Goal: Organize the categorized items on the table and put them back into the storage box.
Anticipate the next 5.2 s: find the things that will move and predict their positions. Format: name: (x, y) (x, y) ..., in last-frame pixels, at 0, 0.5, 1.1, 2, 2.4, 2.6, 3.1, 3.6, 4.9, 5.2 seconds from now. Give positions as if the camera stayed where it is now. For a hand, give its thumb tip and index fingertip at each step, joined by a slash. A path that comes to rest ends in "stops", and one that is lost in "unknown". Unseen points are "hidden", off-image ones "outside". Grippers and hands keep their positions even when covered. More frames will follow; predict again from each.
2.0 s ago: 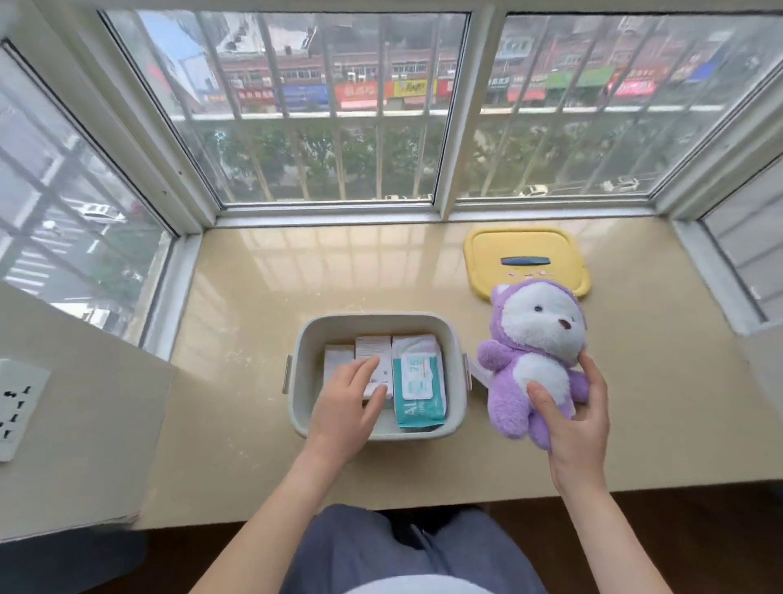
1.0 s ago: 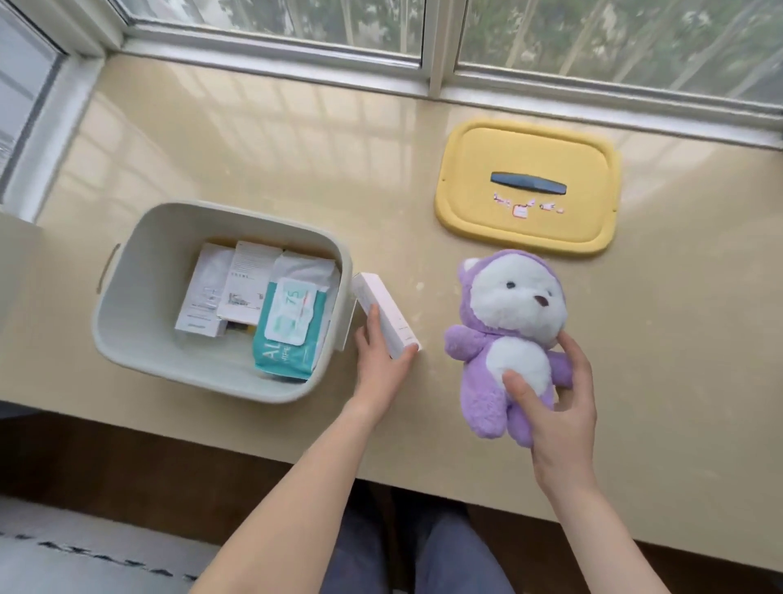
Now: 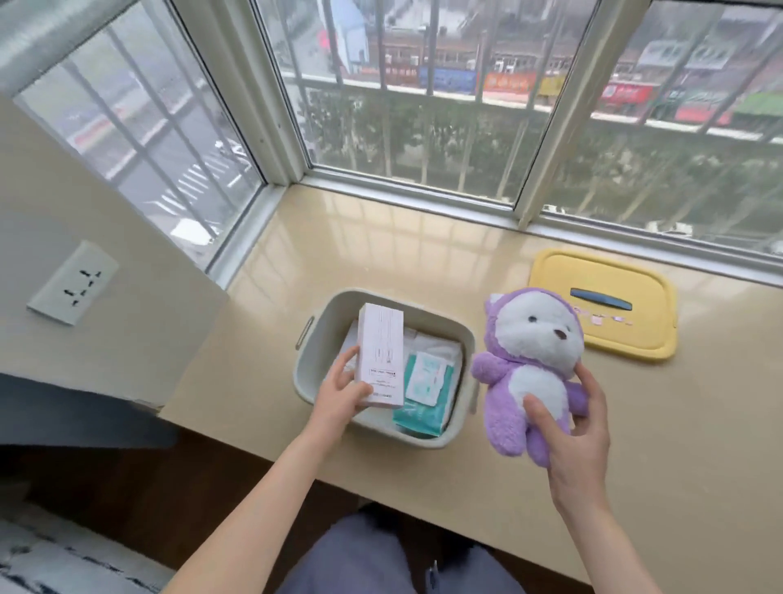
purple and white plush bear: (532, 372) (449, 364) (440, 347) (441, 341) (403, 338) (378, 344) (373, 340) (365, 336) (373, 338) (373, 338)
long white carton: (380, 354) (352, 345) (358, 347) (356, 347) (346, 369) stops
left hand: (367, 394)/(365, 352) (334, 368)/(341, 335) (340, 367)/(341, 338) (351, 366)/(338, 332) (311, 344)/(301, 313) (315, 340)/(303, 313) (316, 339)/(314, 318) (312, 335)/(314, 319) (284, 347)/(300, 320) (323, 390)/(341, 369)
right hand: (525, 399)/(572, 362) (439, 387)/(480, 360) (427, 367)/(470, 341) (432, 361)/(471, 334) (408, 365)/(423, 322) (387, 368)/(393, 328) (393, 355)/(400, 330) (361, 359)/(378, 318) (395, 395)/(419, 368) (439, 455)/(469, 432)

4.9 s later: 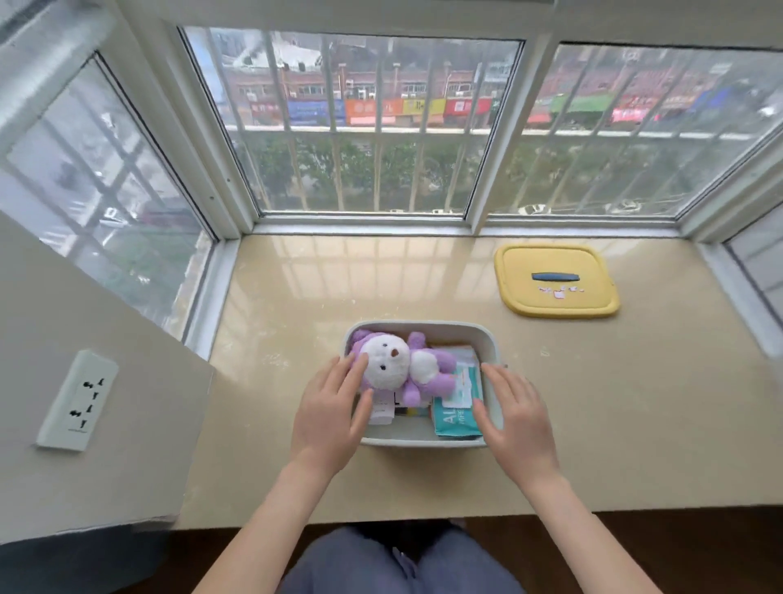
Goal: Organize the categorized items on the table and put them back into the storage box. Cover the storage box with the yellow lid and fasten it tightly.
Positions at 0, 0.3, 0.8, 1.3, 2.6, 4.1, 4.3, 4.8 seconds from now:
yellow lid with blue handle: (555, 279) (555, 279) (555, 279) (555, 279) (580, 274) (418, 373) (418, 379) (420, 379)
left hand: (365, 390)/(362, 360) (415, 418)/(411, 396) (557, 333)/(539, 318) (540, 282)/(530, 268) (528, 306)/(503, 266) (363, 407)/(342, 369) (360, 420)/(341, 379) (366, 419)/(358, 367)
right hand: (478, 400)/(484, 370) (534, 438)/(541, 411) (679, 368)/(675, 351) (631, 298)/(637, 282) (635, 323)/(652, 295) (473, 415)/(501, 383) (475, 420)/(501, 386) (477, 423)/(503, 387)

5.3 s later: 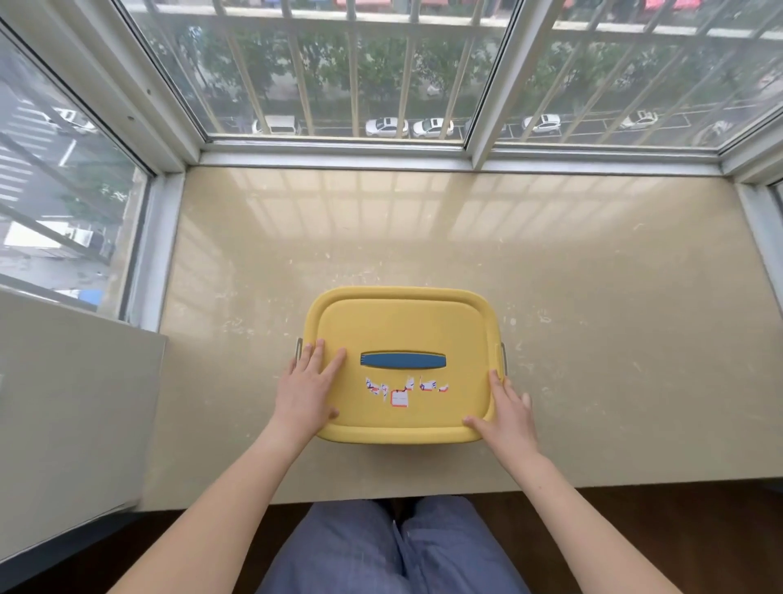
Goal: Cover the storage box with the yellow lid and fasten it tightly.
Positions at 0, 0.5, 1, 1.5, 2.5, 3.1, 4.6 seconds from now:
left hand: (339, 406)/(341, 342) (338, 409)/(343, 342) (337, 406)/(340, 341) (292, 364)/(294, 355) (309, 364)/(301, 353) (315, 364)/(303, 352) (448, 366)/(447, 330)
right hand: (464, 414)/(497, 367) (461, 410)/(493, 358) (358, 399)/(348, 329) (355, 400)/(349, 332) (357, 400)/(350, 333) (357, 399)/(350, 332) (447, 387)/(468, 340)

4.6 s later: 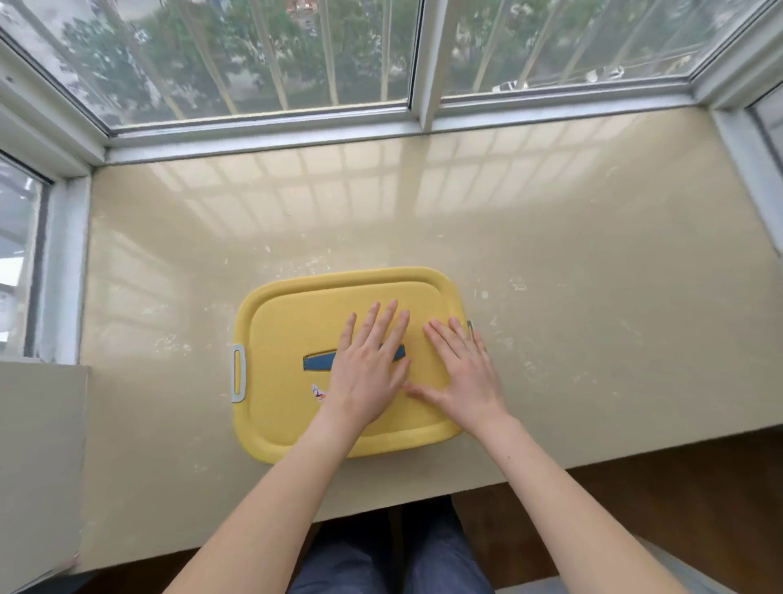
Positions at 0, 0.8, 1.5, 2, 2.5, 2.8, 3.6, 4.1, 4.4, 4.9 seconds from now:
yellow lid with blue handle: (352, 361) (352, 361) (352, 361) (352, 361) (352, 361) (355, 364) (434, 435) (507, 352) (393, 363) (23, 358)
grey plastic storage box: (352, 372) (352, 372) (352, 372) (352, 372) (352, 372) (357, 378) (436, 488) (526, 443) (421, 456) (27, 446)
left hand: (406, 356)/(401, 315) (421, 356)/(417, 317) (421, 356)/(417, 317) (420, 356)/(416, 316) (365, 349)/(362, 312) (264, 391)/(238, 345) (286, 447)/(276, 404) (269, 399)/(190, 307) (158, 441)/(62, 357) outside
right hand: (406, 383)/(427, 322) (455, 349)/(468, 330) (457, 349)/(465, 329) (447, 355)/(470, 331) (433, 367)/(449, 317) (436, 369)/(450, 318) (553, 432)/(571, 362) (671, 312)/(684, 213) (569, 296)/(561, 213) (257, 326)/(263, 243)

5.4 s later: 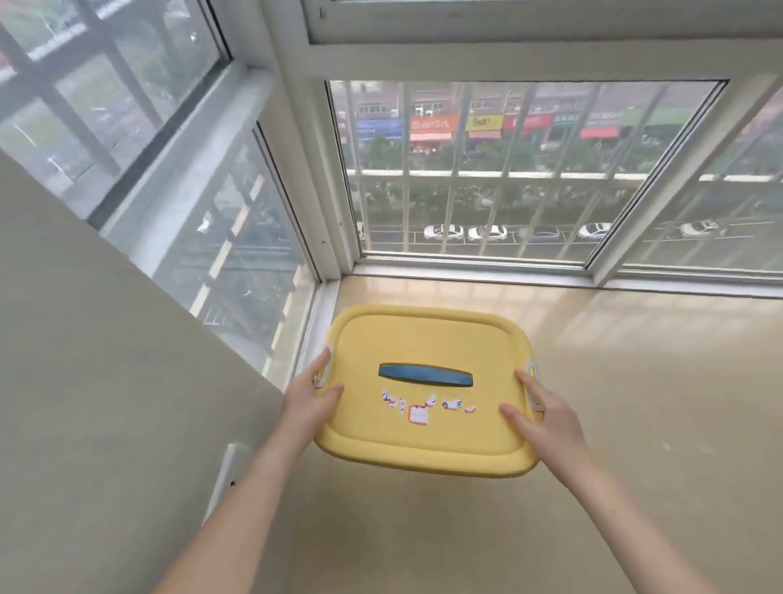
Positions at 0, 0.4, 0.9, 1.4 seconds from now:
yellow lid with blue handle: (426, 386) (408, 365) (401, 301) (401, 285)
grey plastic storage box: (426, 400) (409, 375) (401, 309) (402, 294)
left hand: (341, 387)/(327, 350) (352, 378)/(330, 344) (349, 313)/(331, 285) (350, 294)/(332, 270)
right hand: (501, 406)/(515, 370) (466, 383)/(479, 357) (448, 313)/(463, 297) (451, 298)/(462, 277)

